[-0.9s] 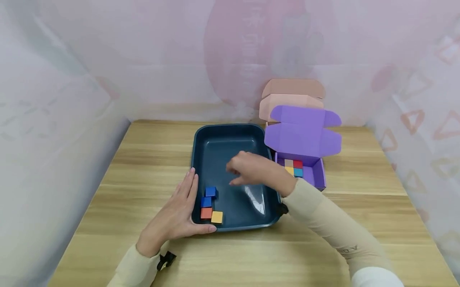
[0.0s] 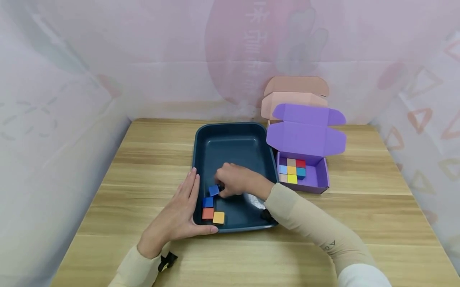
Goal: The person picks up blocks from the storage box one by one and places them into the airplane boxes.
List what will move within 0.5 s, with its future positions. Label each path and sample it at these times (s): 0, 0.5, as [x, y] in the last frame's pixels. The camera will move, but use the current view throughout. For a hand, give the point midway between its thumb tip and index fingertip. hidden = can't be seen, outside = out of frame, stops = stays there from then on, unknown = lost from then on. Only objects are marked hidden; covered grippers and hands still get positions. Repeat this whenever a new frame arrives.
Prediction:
blue block: [213, 191] [227, 180]
right hand: [212, 191] [224, 180]

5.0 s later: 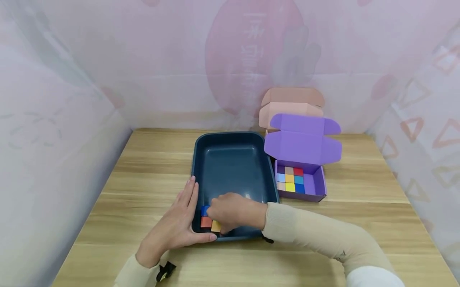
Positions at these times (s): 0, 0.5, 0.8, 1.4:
yellow-orange block: [216, 226] [216, 227] [215, 228] [220, 210]
right hand: [213, 229] [214, 229] [213, 229] [221, 213]

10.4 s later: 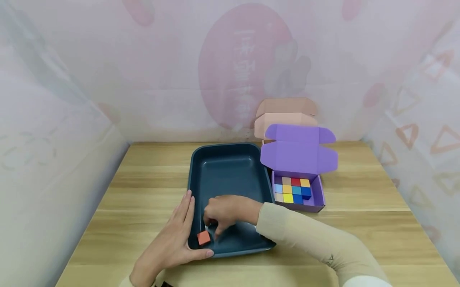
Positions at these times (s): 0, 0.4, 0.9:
coral orange block: [203, 238] [203, 236] [217, 218]
right hand: [206, 234] [202, 236] [215, 219]

